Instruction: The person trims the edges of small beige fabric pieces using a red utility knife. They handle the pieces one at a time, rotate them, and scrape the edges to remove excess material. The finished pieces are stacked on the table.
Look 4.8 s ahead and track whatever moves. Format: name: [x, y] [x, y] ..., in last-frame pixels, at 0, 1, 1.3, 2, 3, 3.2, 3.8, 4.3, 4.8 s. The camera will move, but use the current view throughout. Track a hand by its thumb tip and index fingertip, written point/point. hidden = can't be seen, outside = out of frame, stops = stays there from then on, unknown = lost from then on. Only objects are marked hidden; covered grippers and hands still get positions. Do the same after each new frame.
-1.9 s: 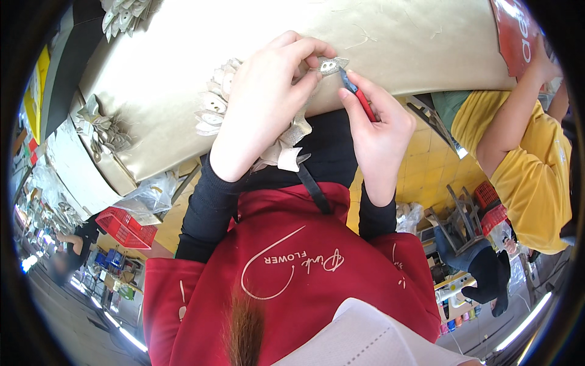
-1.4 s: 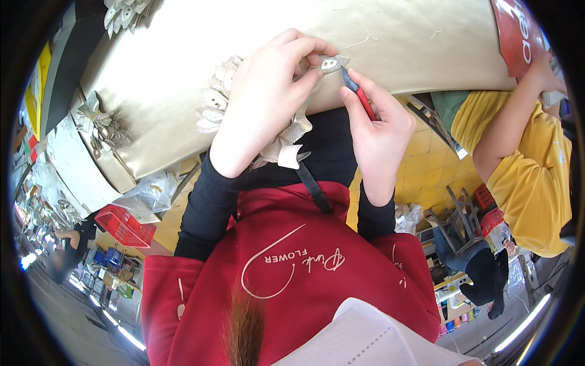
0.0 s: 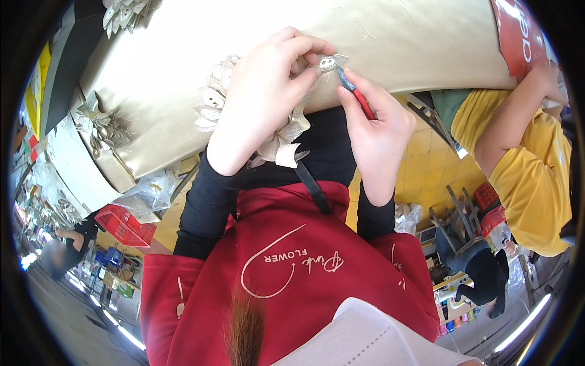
red thread snips: [357, 95] [345, 100] [347, 99] [346, 100] [364, 90] [345, 81] [360, 94] [351, 95] [351, 94]
right hand: [344, 90]/[349, 74] [332, 96]/[334, 79] [334, 95]/[337, 81] [334, 97]/[338, 78] [325, 83]/[342, 70] [322, 76]/[335, 66] [342, 88]/[353, 65] [339, 89]/[338, 74] [337, 87]/[335, 72]

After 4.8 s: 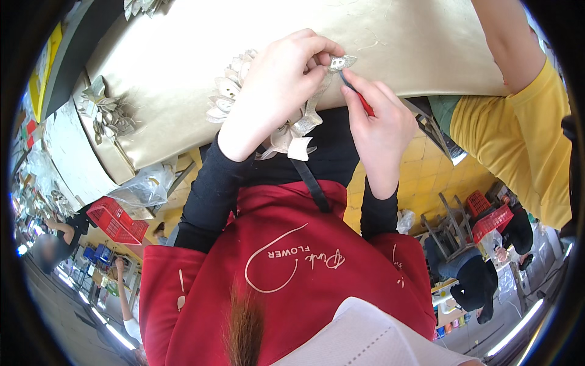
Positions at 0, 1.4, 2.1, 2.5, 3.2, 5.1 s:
red thread snips: [359, 96] [357, 95] [360, 92] [401, 110] [421, 74] [403, 92]
banded bundle of beige straps: [262, 109] [263, 109] [264, 110] [258, 112] [255, 106] [245, 133]
left hand: [320, 67]/[338, 51] [317, 67]/[337, 50] [320, 66]/[336, 51] [325, 73]/[327, 59] [333, 71]/[331, 56] [352, 130]/[371, 113]
right hand: [347, 88]/[346, 74] [347, 85]/[344, 73] [348, 88]/[348, 73] [400, 92]/[393, 79] [447, 41]/[425, 59] [442, 87]/[404, 60]

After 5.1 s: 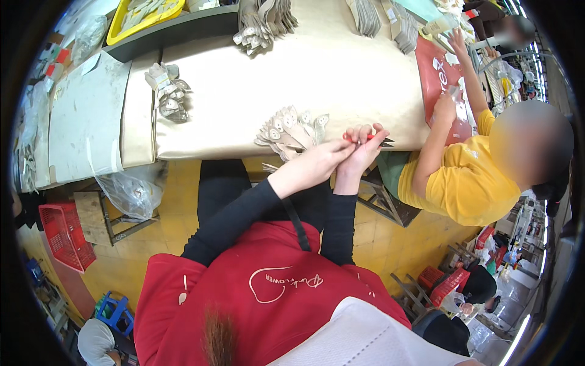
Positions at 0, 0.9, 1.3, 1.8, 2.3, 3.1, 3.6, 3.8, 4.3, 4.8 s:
red thread snips: [369, 138] [357, 119] [346, 126] [349, 131] [335, 150] [367, 138] [347, 119] [367, 124] [358, 114] [349, 118]
left hand: [340, 159]/[352, 149] [340, 128]/[343, 118] [336, 124]/[335, 126] [334, 139]/[334, 127] [342, 133]/[332, 132] [317, 123]/[314, 117] stops
right hand: [390, 131]/[370, 121] [356, 119]/[358, 114] [330, 133]/[345, 116] [333, 136]/[342, 122] [323, 152]/[327, 128] [369, 119]/[359, 111] [347, 95]/[342, 117] [358, 98]/[353, 121] [340, 93]/[341, 114] [336, 97]/[341, 117]

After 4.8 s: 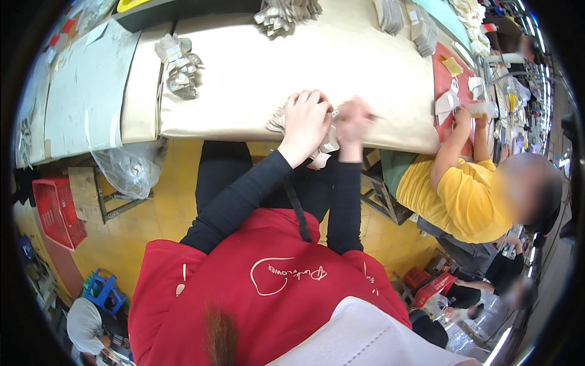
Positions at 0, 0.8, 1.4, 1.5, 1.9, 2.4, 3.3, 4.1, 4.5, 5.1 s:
red thread snips: [364, 116] [353, 116] [357, 108] [374, 112] [360, 105] [357, 103] [356, 130] [346, 130] [369, 131] [338, 166]
right hand: [353, 93]/[355, 114] [350, 96]/[350, 119] [351, 91]/[350, 110] [356, 89]/[355, 109] [351, 88]/[352, 108] [345, 86]/[347, 104] [348, 127]/[351, 121] [341, 128]/[344, 122] [361, 128]/[362, 120] [321, 155]/[329, 153]

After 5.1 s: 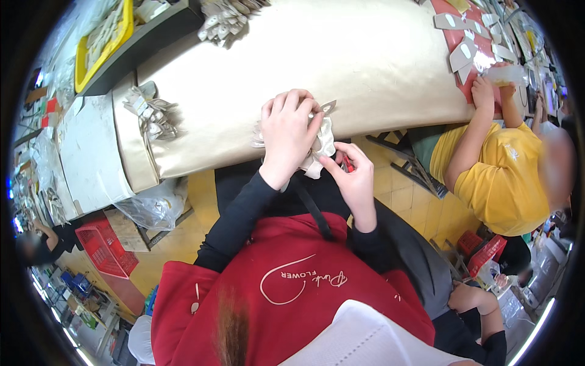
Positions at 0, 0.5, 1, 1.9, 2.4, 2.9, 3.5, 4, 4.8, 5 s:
red thread snips: [347, 163] [346, 156] [345, 124] [318, 173] [324, 188] [375, 139] [352, 151] [367, 141] [349, 112] [356, 99]
banded bundle of beige straps: [296, 139] [292, 135] [292, 131] [265, 88] [258, 83] [260, 74] [276, 78] [278, 80] [283, 78] [282, 78]
single beige strap: hidden hidden hidden hidden [291, 136] [340, 109] [327, 126] [348, 127] [335, 122] [332, 106]
left hand: [318, 115]/[313, 111] [319, 109]/[311, 95] [315, 134]/[303, 115] [304, 104]/[301, 100] [285, 93]/[289, 85] [295, 97]/[296, 77] [306, 102]/[315, 98] [306, 103]/[315, 91] [304, 98]/[308, 92] [303, 100]/[309, 94]
right hand: [325, 155]/[335, 149] [324, 143]/[333, 142] [308, 116]/[309, 114] [295, 142]/[301, 143] [300, 155]/[305, 158] [356, 112]/[355, 119] [341, 133]/[338, 135] [366, 118]/[361, 124] [330, 119]/[337, 124] [335, 108]/[340, 112]

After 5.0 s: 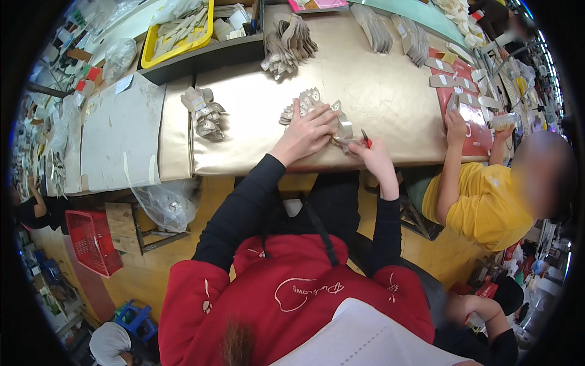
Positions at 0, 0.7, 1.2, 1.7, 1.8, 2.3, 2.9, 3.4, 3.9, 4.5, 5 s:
red thread snips: [367, 140] [363, 170] [438, 103] [293, 24] [305, 39] [370, 115] [366, 135] [351, 169] [361, 177] [370, 207] [371, 177]
banded bundle of beige straps: [314, 115] [310, 110] [310, 111] [307, 109] [312, 111] [306, 110] [296, 138] [313, 166] [321, 172] [312, 206] [296, 176]
single beige strap: [347, 144] [344, 163] [430, 83] [277, 27] hidden hidden hidden hidden hidden hidden hidden
left hand: [327, 136]/[332, 131] [326, 127]/[328, 126] [333, 127]/[333, 118] [336, 132]/[335, 115] [336, 135]/[337, 116] [317, 135]/[317, 114] [273, 115]/[285, 113] [294, 141]/[295, 129] [316, 175]/[320, 147] [308, 207]/[315, 191] [285, 184]/[278, 140]
right hand: [350, 145]/[353, 150] [354, 169]/[357, 169] [416, 77]/[427, 60] [277, 19]/[275, 20] [301, 31]/[295, 34] [362, 107]/[362, 102] [354, 129]/[351, 121] [326, 169]/[328, 154] [334, 176]/[338, 156] [342, 190]/[341, 185] [352, 166]/[348, 159]

